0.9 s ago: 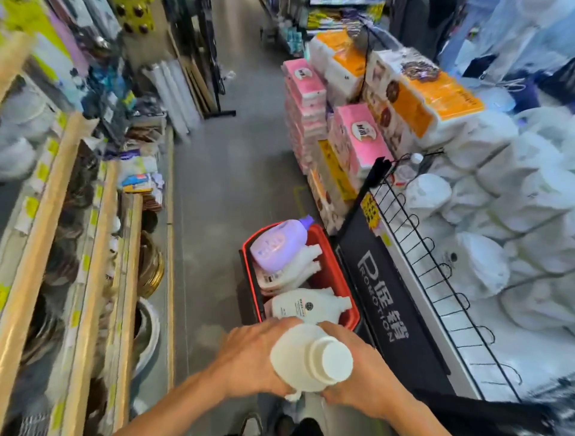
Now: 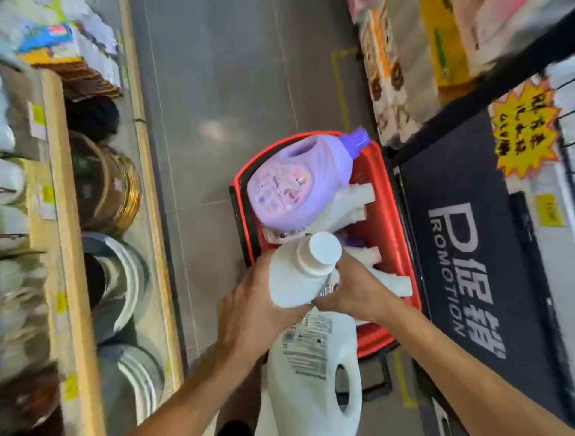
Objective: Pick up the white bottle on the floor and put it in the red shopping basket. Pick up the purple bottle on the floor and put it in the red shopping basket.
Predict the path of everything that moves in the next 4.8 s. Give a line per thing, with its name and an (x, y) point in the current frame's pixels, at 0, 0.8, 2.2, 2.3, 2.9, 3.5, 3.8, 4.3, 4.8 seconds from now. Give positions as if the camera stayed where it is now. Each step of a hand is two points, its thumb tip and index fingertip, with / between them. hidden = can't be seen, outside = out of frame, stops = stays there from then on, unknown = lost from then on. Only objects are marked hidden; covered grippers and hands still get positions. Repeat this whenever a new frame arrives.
white detergent bottle: (299, 274) (323, 253) (314, 247) stops
left hand: (317, 307)/(283, 248) (336, 279)/(332, 232) unknown
right hand: (313, 303)/(309, 247) (376, 220)/(385, 208) unknown

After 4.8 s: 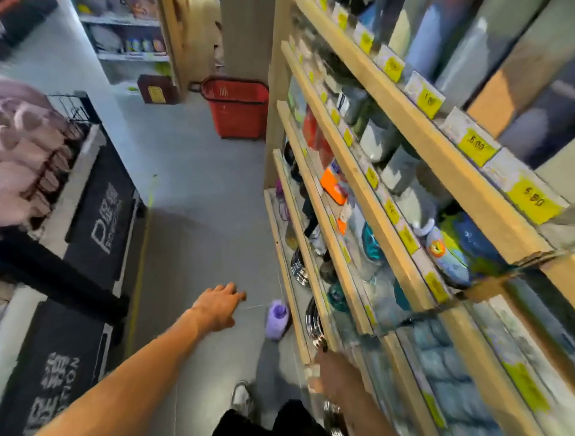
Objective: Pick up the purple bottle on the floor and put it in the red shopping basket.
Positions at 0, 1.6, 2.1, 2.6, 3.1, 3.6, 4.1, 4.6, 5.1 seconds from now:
purple detergent bottle: (277, 321) (269, 322) (263, 318) (224, 292) (120, 262) outside outside hidden hidden
left hand: (234, 323)/(245, 296) (269, 321)/(274, 302) (261, 319)/(260, 302) (220, 298)/(215, 274) (117, 272)/(87, 246) outside unknown
right hand: (311, 377)/(314, 365) (268, 323)/(280, 306) (266, 320)/(267, 301) (232, 293)/(224, 270) (127, 259)/(98, 237) outside unknown

